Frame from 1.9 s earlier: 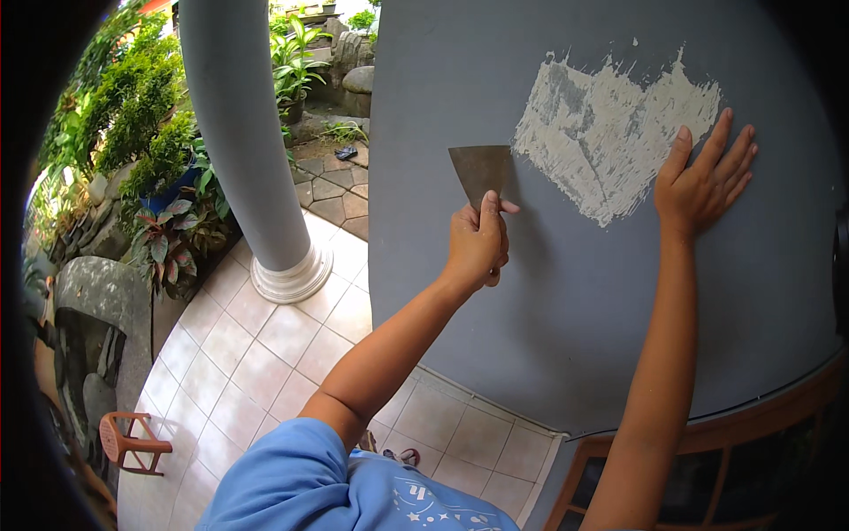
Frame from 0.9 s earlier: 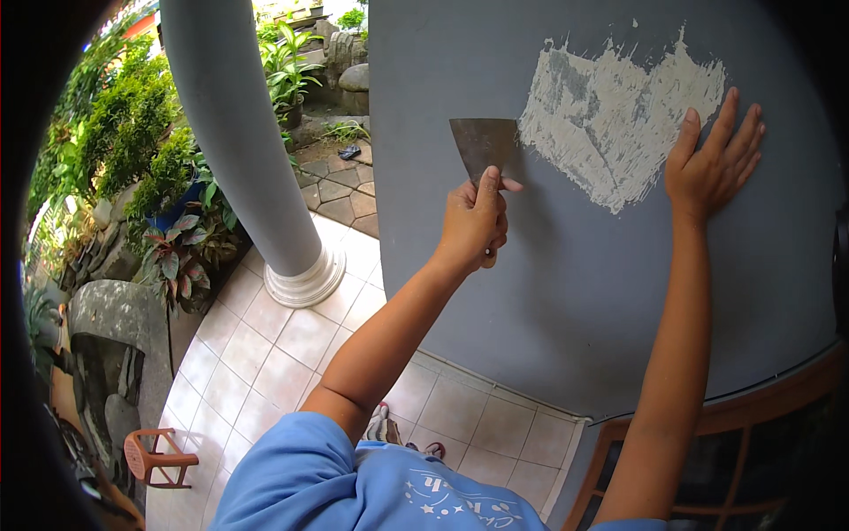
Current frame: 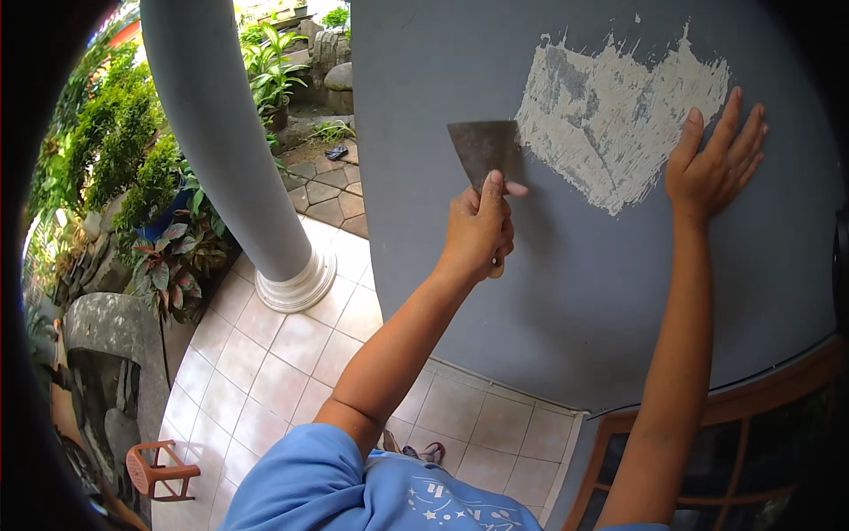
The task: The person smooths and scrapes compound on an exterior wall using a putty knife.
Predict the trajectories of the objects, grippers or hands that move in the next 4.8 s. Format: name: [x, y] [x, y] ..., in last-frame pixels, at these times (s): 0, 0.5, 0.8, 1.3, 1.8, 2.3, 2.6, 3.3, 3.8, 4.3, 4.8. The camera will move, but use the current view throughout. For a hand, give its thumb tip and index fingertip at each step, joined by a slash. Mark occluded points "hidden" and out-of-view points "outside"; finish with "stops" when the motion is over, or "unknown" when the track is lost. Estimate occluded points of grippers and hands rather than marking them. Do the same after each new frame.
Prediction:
metal putty knife with wooden handle: [487, 169] [498, 120] [488, 163] [506, 110] [477, 184] [477, 182] [475, 192] [483, 169] [495, 130] [491, 159] [489, 183]
left hand: [501, 164]/[517, 194] [511, 126]/[531, 158] [502, 162]/[522, 188] [520, 115]/[543, 156] [486, 183]/[507, 210] [487, 183]/[506, 212] [485, 194]/[502, 222] [492, 163]/[515, 194] [510, 131]/[532, 164] [505, 159]/[527, 186] [498, 182]/[516, 209]

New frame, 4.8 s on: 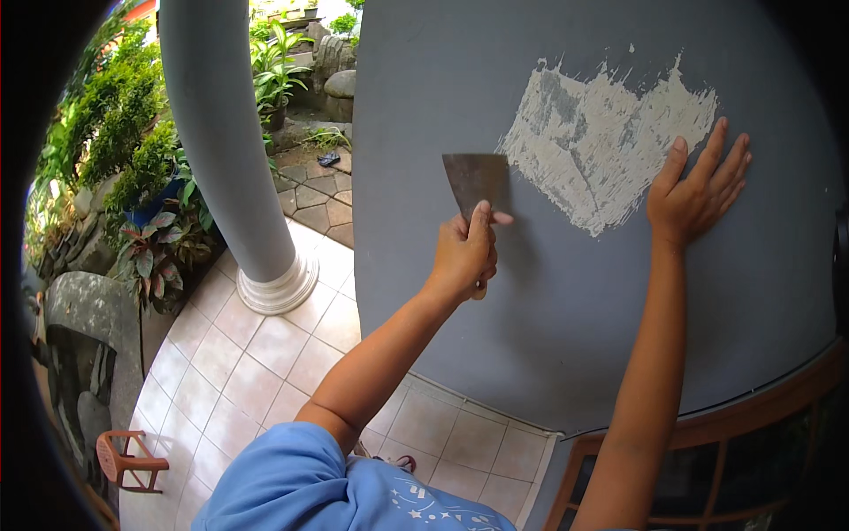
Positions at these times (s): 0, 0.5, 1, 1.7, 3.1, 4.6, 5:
metal putty knife with wooden handle: [478, 198] [482, 181] [478, 186] [470, 209] [468, 204] [486, 159] [474, 183]
left hand: [487, 197]/[502, 225] [496, 182]/[513, 214] [492, 188]/[509, 221] [479, 211]/[494, 241] [480, 199]/[497, 231] [493, 167]/[510, 207] [485, 184]/[501, 218]

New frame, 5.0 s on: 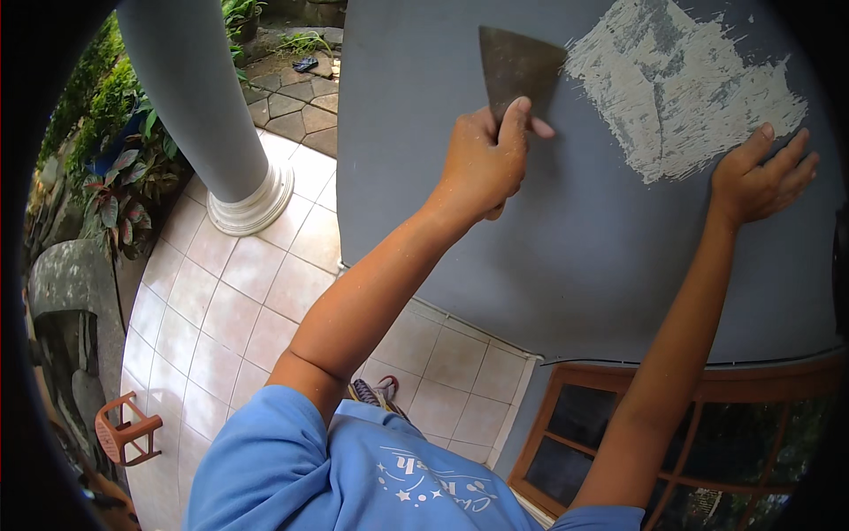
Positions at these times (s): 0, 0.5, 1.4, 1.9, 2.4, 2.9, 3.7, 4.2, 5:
metal putty knife with wooden handle: [512, 90] [540, 60] [551, 77] [508, 108] [511, 97] [506, 91] [384, 132] [381, 103] [626, 183]
left hand: [528, 93]/[540, 137] [544, 78]/[553, 123] [555, 95]/[554, 131] [529, 112]/[534, 148] [523, 107]/[531, 147] [520, 100]/[528, 137] [404, 142]/[433, 182] [378, 112]/[425, 127] [543, 61]/[551, 6]

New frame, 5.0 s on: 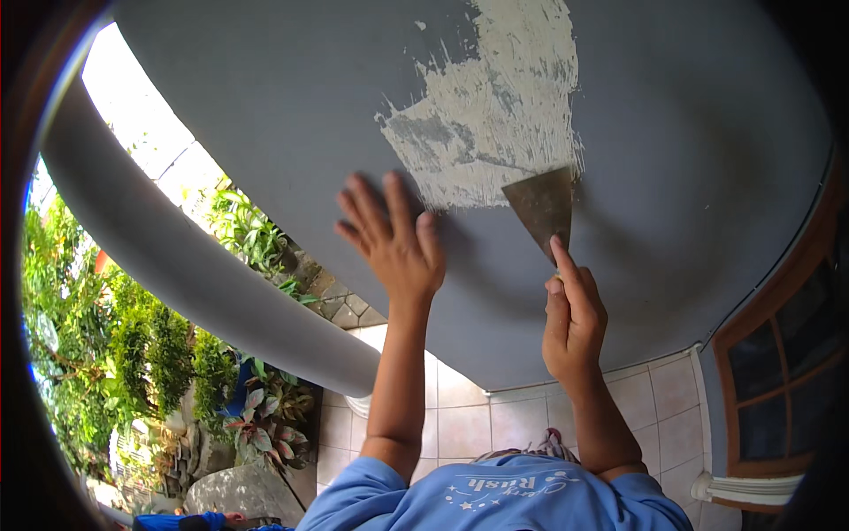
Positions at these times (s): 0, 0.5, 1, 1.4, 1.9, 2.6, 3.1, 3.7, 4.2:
metal putty knife with wooden handle: [550, 226] [494, 248] [481, 248] [484, 247] [499, 241] [486, 250] [487, 237] [480, 216] [481, 241]
left hand: [434, 209]/[400, 171] [413, 248]/[392, 215] [423, 265]/[416, 232] [426, 268]/[418, 237] unknown
right hand: [562, 282]/[563, 239] [500, 301]/[490, 262] [478, 295]/[469, 260] [485, 297]/[473, 257] [498, 297]/[488, 259] [489, 296]/[476, 260] [492, 290]/[481, 254] [484, 279]/[473, 243] [484, 289]/[473, 253]

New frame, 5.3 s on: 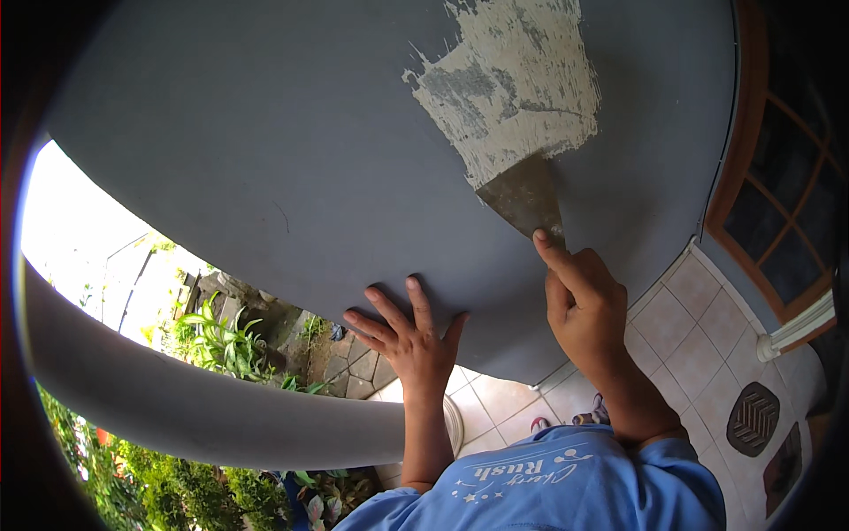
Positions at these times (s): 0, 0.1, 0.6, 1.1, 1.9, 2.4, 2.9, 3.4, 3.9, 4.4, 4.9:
metal putty knife with wooden handle: [535, 215] [528, 204] [528, 213] [519, 186] [526, 206] [524, 195] [528, 205] [529, 205] [527, 208] [528, 192] [518, 204]
right hand: [553, 264]/[539, 232] [551, 259]/[537, 225] [544, 262]/[525, 223] [546, 250]/[530, 207] [545, 256]/[528, 213] [549, 251]/[536, 211] [552, 257]/[538, 218] [550, 255]/[534, 217] [551, 259]/[534, 222] [556, 250]/[538, 213] [540, 248]/[519, 212]

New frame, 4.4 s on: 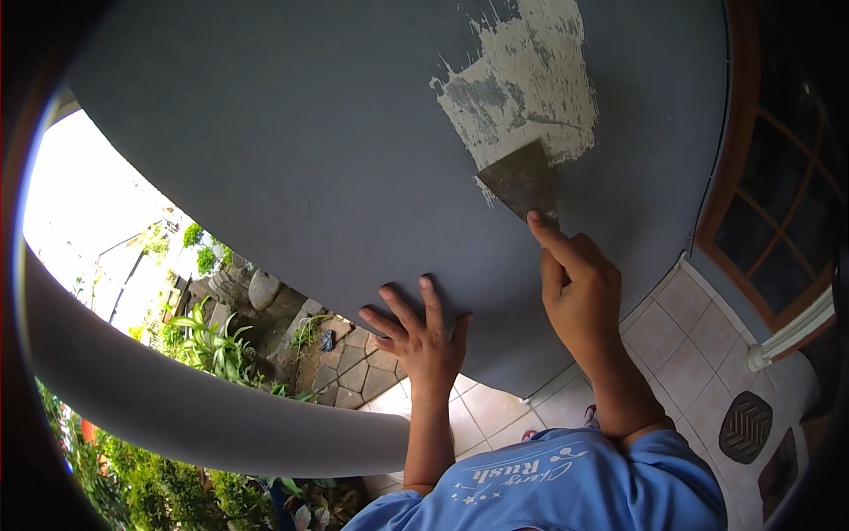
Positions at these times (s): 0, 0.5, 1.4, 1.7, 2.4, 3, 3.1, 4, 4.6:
metal putty knife with wooden handle: [528, 198] [519, 207] [517, 197] [510, 174] [520, 178] [533, 214] [531, 218] [529, 188] [535, 220]
left hand: [467, 320]/[421, 276] [464, 321]/[421, 281] [465, 321]/[421, 280] [469, 320]/[425, 280] [469, 318]/[425, 280] [438, 304]/[364, 299] [438, 306]/[363, 300] [469, 242]/[432, 208] [466, 245]/[430, 209]
right hand: [553, 252]/[537, 216] [538, 249]/[520, 214] [541, 241]/[523, 205] [538, 232]/[523, 194] [543, 236]/[529, 197] [549, 262]/[538, 227] [551, 266]/[540, 231] [549, 248]/[539, 210] [549, 269]/[536, 231]

